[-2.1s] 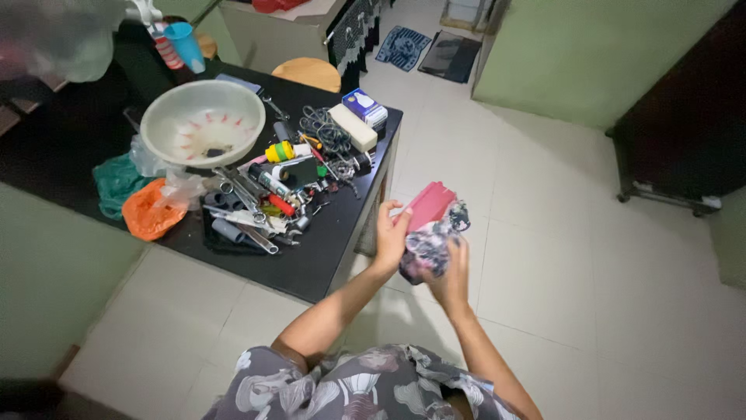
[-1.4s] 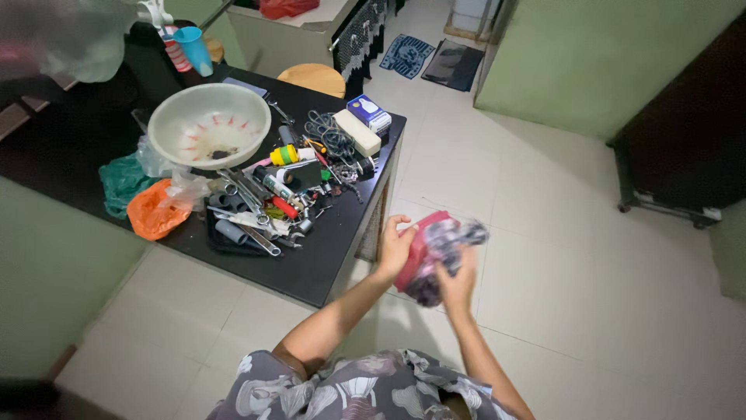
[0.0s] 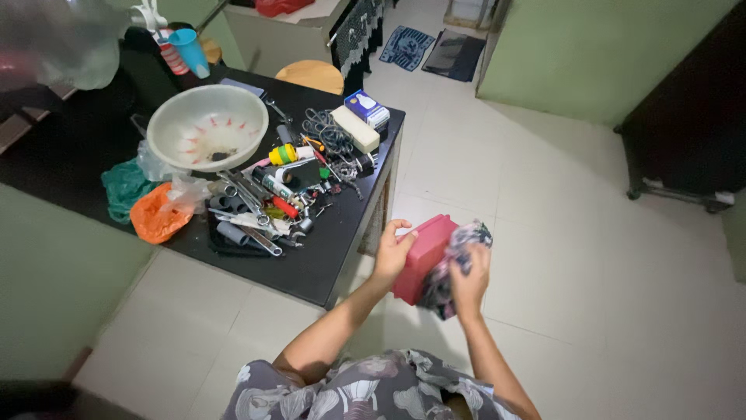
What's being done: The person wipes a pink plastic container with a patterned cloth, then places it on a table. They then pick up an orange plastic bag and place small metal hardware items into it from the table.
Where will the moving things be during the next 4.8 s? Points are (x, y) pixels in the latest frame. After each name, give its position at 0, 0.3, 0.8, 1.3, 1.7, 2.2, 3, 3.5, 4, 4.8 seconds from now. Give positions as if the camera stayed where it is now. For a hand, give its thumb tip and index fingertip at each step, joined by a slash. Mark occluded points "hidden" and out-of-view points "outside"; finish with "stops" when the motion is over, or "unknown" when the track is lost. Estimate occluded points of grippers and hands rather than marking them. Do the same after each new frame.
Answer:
pink plastic container: (423, 257) (424, 246) (427, 252) (424, 249) (426, 249) (428, 236) (432, 250) (429, 242) (429, 253) (429, 255)
patterned floral cloth: (452, 271) (435, 263) (453, 267) (447, 269) (449, 274) (442, 266) (456, 262) (443, 258) (452, 266) (450, 266)
left hand: (414, 235)/(409, 227) (415, 230)/(410, 223) (413, 233)/(407, 225) (412, 228)/(407, 220) (412, 224)/(407, 215) (413, 218)/(407, 209) (421, 237)/(415, 232) (418, 241)/(412, 237) (418, 243)/(412, 236) (423, 249)/(416, 241)
right hand: (450, 259)/(462, 244) (433, 265)/(444, 251) (455, 249)/(476, 231) (446, 255)/(459, 237) (449, 255)/(457, 237) (441, 254)/(453, 225) (451, 258)/(462, 244) (444, 255)/(449, 242) (461, 248)/(470, 235) (456, 245)/(462, 237)

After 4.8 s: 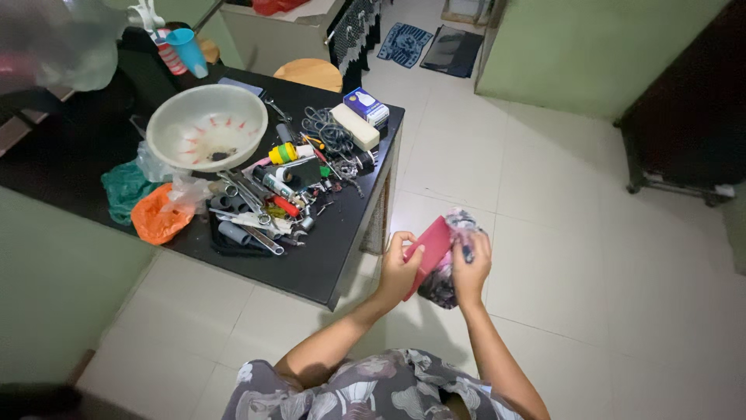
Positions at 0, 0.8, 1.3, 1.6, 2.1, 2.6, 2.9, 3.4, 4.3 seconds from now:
pink plastic container: (428, 253) (428, 247) (432, 251) (431, 254) (433, 252) (425, 253) (429, 241) (425, 222) (424, 236)
patterned floral cloth: (449, 264) (459, 259) (462, 274) (463, 281) (472, 262) (457, 292) (451, 238) (439, 236) (441, 256)
left hand: (422, 246)/(415, 239) (408, 235)/(404, 225) (413, 237)/(411, 223) (423, 240)/(419, 221) (412, 231)/(407, 216) (412, 233)/(408, 223) (407, 223)/(403, 217) stops
right hand: (454, 242)/(461, 235) (462, 244)/(471, 236) (475, 244)/(483, 229) (473, 246)/(474, 237) (492, 227)/(491, 220) (444, 253)/(446, 238) (441, 247)/(464, 224) (439, 264)/(438, 245) (437, 266)/(446, 244)

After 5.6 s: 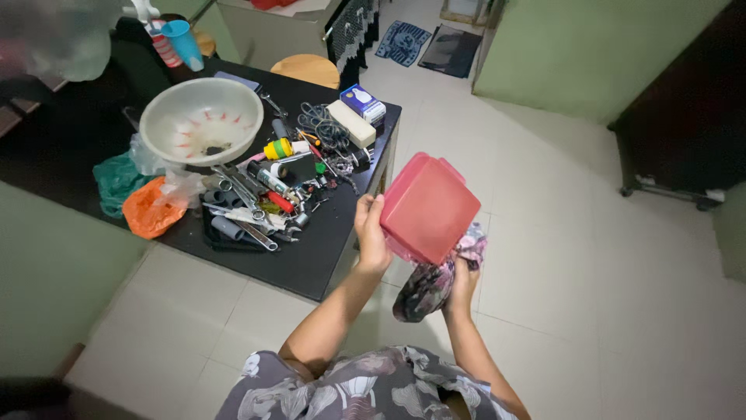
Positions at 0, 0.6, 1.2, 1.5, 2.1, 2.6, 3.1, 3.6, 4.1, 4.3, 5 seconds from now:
pink plastic container: (429, 209) (486, 222) (446, 218) (453, 223) (438, 243) (422, 237) (426, 226) (433, 203) (417, 200) stops
patterned floral cloth: (434, 280) (438, 276) (460, 271) (461, 260) (460, 266) (441, 264) (433, 261) (443, 223) (442, 213) (448, 208) (444, 226)
left hand: (377, 198)/(375, 199) (470, 268)/(475, 252) (452, 238)/(458, 212) (447, 239)/(442, 218) (426, 245)/(423, 223) (408, 246)/(406, 223) (419, 228)/(414, 207) (425, 200)/(422, 183) (405, 190)/(404, 177) (407, 193)/(405, 180) (403, 196)/(401, 181)
right hand: (461, 252)/(464, 242) (463, 241)/(447, 232) (481, 241)/(469, 232) (477, 241)/(483, 231) (466, 249)/(478, 231) (453, 250)/(461, 232) (445, 254)/(453, 235) (445, 239)/(450, 215) (443, 219)/(446, 193) (445, 215)/(449, 190) (447, 218)/(453, 196)

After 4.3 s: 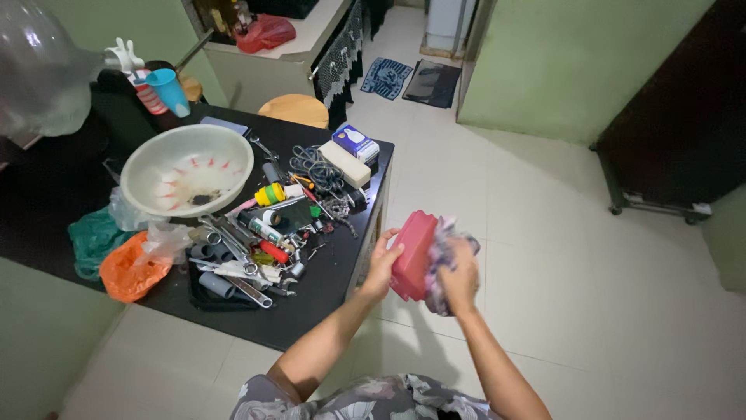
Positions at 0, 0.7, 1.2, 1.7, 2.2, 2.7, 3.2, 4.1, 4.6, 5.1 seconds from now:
pink plastic container: (414, 255) (413, 253) (421, 262) (398, 241) (414, 242) (406, 265) (411, 253) (431, 264) (406, 257) (432, 270)
patterned floral cloth: (444, 261) (441, 280) (452, 275) (399, 301) (415, 277) (421, 265) (438, 275) (440, 295) (431, 322) (474, 322)
left hand: (401, 247)/(398, 232) (397, 249)/(394, 234) (410, 265)/(407, 237) (395, 246)/(386, 237) (391, 254)/(394, 235) (391, 253)/(389, 234) (394, 253)/(388, 232) (424, 278)/(417, 241) (423, 297)/(440, 272) (415, 253)/(405, 231)
right hand: (442, 268)/(444, 243) (445, 271)/(449, 248) (458, 244)/(458, 234) (417, 269)/(419, 261) (412, 283)/(412, 264) (426, 259)/(431, 242) (444, 255)/(452, 245) (455, 259)/(455, 253) (437, 273)/(441, 265) (466, 271)/(469, 272)

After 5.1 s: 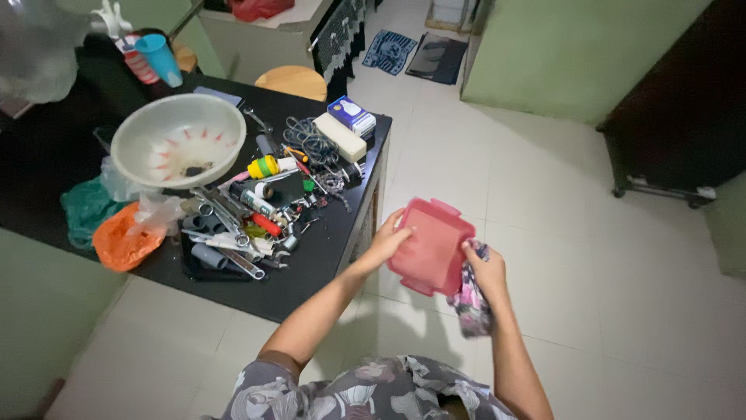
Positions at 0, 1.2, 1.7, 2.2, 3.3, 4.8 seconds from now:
patterned floral cloth: (472, 297) (429, 225) (421, 229) (412, 235) (417, 237) (410, 243)
right hand: (466, 247)/(468, 249) (419, 237)/(445, 212) (423, 243)/(430, 216) (407, 256)/(415, 225) (424, 247)/(420, 229) (409, 251)/(409, 231)

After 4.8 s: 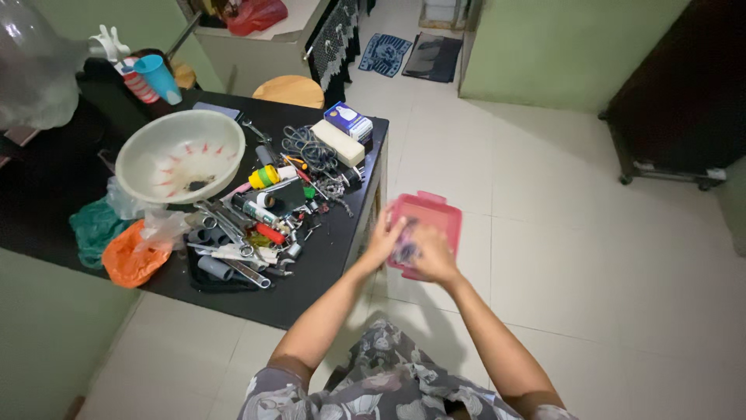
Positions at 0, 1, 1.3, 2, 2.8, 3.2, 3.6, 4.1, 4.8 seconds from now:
pink plastic container: (424, 234) (430, 239) (429, 237) (429, 237) (427, 239) (430, 236) (431, 240) (435, 246) (436, 234)
patterned floral cloth: (409, 243) (417, 237) (424, 237) (415, 237) (434, 242) (425, 235) (422, 247) (419, 244) (427, 230)
left hand: (404, 219)/(396, 200) (409, 220)/(404, 204) (414, 231)/(404, 206) (408, 224)/(400, 204) (406, 218)/(404, 203) (416, 227)/(408, 204) (417, 225)/(410, 203) (419, 226)/(413, 204) (418, 224)/(410, 198)
right hand: (409, 251)/(408, 231) (429, 237)/(426, 217) (430, 242)/(431, 217) (411, 256)/(419, 228) (436, 239)/(431, 228) (428, 251)/(434, 225) (427, 256)/(418, 228) (424, 247)/(426, 218) (429, 237)/(438, 222)

